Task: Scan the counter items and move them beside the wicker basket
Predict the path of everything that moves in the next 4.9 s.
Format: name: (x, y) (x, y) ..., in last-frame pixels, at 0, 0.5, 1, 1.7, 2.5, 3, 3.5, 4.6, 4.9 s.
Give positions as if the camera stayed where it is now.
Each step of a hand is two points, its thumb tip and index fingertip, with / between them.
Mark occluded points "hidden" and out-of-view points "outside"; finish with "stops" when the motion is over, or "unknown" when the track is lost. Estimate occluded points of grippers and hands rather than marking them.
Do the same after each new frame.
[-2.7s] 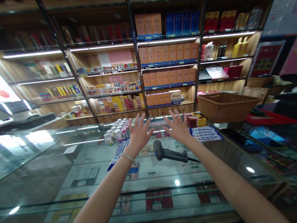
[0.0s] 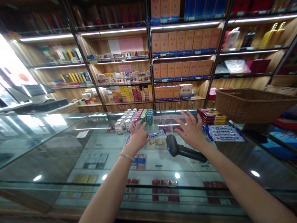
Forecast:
blue and white candy stick packet: (155, 134) (164, 128) (170, 124) (167, 119) (166, 119) (166, 121) (168, 122) (168, 120) (167, 119)
left hand: (148, 139)/(147, 139) (157, 133)/(157, 130) (164, 128)/(163, 124) (159, 125)/(157, 121) (158, 125)/(157, 122) (160, 126)/(160, 122) (161, 124)/(159, 125) (158, 124)/(159, 121) (156, 123)/(156, 120)
right hand: (176, 128)/(175, 119) (174, 129)/(174, 121) (178, 125)/(178, 121) (175, 132)/(177, 118) (177, 156)/(179, 146) (178, 125)/(175, 116) (176, 122)/(177, 123) (180, 125)/(181, 116) (177, 157)/(179, 139)

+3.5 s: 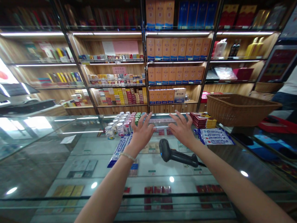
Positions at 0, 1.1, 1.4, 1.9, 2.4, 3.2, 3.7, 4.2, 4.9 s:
blue and white candy stick packet: (161, 127) (161, 125) (160, 124) (155, 122) (153, 121) (154, 121) (155, 122) (160, 123) (163, 129)
black handheld barcode scanner: (176, 155) (176, 155) (176, 155) (173, 133) (170, 136) (171, 140) (171, 155) (175, 155) (175, 155)
left hand: (154, 128)/(153, 130) (151, 128)/(152, 125) (149, 128)/(150, 125) (145, 127)/(146, 124) (144, 127)/(144, 123) (145, 127)/(145, 124) (146, 127)/(147, 124) (151, 129)/(151, 126) (158, 133)/(157, 129)
right hand: (170, 127)/(170, 128) (173, 130)/(174, 121) (169, 163)/(172, 144) (173, 141)/(171, 136) (169, 144)/(169, 134) (171, 146)/(173, 138) (167, 164)/(169, 152) (170, 129)/(170, 116) (172, 129)/(170, 128)

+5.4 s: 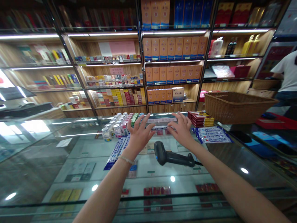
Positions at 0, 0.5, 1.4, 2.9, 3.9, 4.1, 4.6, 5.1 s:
blue and white candy stick packet: (160, 127) (163, 126) (188, 121) (222, 136) (217, 142) stops
left hand: (154, 130)/(153, 127) (152, 130)/(151, 126) (172, 126)/(173, 123) (206, 141)/(208, 134) (208, 139)/(206, 127) (203, 137)/(203, 124) (177, 129)/(177, 118) (150, 130)/(149, 120)
right hand: (168, 127)/(168, 128) (169, 129)/(171, 122) (196, 121)/(196, 116) (231, 138)/(228, 134) (220, 138)/(219, 124) (212, 135)/(211, 122) (191, 129)/(190, 117) (165, 127)/(165, 115)

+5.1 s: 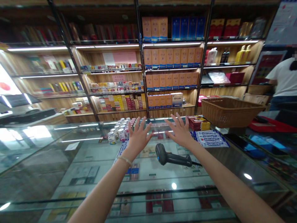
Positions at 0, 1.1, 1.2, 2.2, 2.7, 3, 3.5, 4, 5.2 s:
blue and white candy stick packet: hidden (131, 147) (131, 147) (136, 145) (148, 137) (157, 133) (163, 132) stops
left hand: (152, 133)/(152, 124) (132, 144)/(129, 142) (132, 145)/(129, 142) (136, 147)/(133, 150) (144, 140)/(141, 142) (151, 136)/(150, 136) (159, 135)/(158, 133) (156, 134)/(156, 131) (156, 133)/(156, 131)
right hand: (166, 131)/(165, 120) (164, 138)/(163, 127) (164, 138)/(163, 127) (165, 139)/(163, 129) (162, 136)/(162, 126) (162, 133)/(161, 127) (168, 131)/(167, 132) (171, 129)/(170, 131) (171, 129)/(170, 131)

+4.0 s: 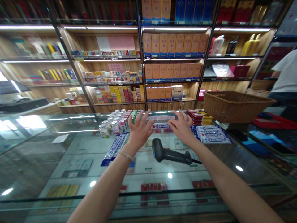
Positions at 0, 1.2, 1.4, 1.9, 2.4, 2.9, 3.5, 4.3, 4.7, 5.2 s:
blue and white candy stick packet: (161, 126) (160, 125) (161, 125) (159, 125) (154, 121) stops
black handheld barcode scanner: (169, 154) (169, 154) (169, 154) (169, 154) (169, 154) (169, 154) (174, 127) (172, 132) (171, 134) (167, 151)
left hand: (153, 128)/(153, 124) (152, 127)/(152, 125) (154, 128)/(154, 122) (150, 127)/(151, 123) (143, 124)/(143, 121) stops
right hand: (169, 123)/(168, 126) (169, 123)/(168, 125) (169, 123)/(168, 125) (169, 124)/(168, 124) (163, 138)/(163, 127) (162, 167)/(164, 146) (172, 134)/(172, 129) (172, 141)/(171, 131) (172, 142)/(171, 135) (165, 159)/(165, 150)

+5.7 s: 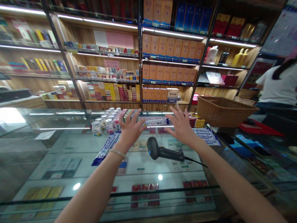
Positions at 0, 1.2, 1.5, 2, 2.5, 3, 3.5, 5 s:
blue and white candy stick packet: (156, 123) (160, 126) (160, 129) (161, 127) (162, 123) (193, 123) (209, 136) (208, 142)
left hand: (144, 126)/(145, 122) (152, 128)/(149, 129) (155, 129)/(152, 130) (155, 129)/(153, 125) (152, 127)/(150, 123) (182, 127)/(182, 124) (198, 137)/(199, 134) (200, 143)/(201, 130)
right hand: (166, 128)/(165, 118) (167, 128)/(167, 123) (164, 130)/(164, 125) (166, 129)/(167, 123) (173, 122)/(174, 123) (203, 121)/(205, 122) (221, 133)/(221, 134) (214, 139)/(215, 128)

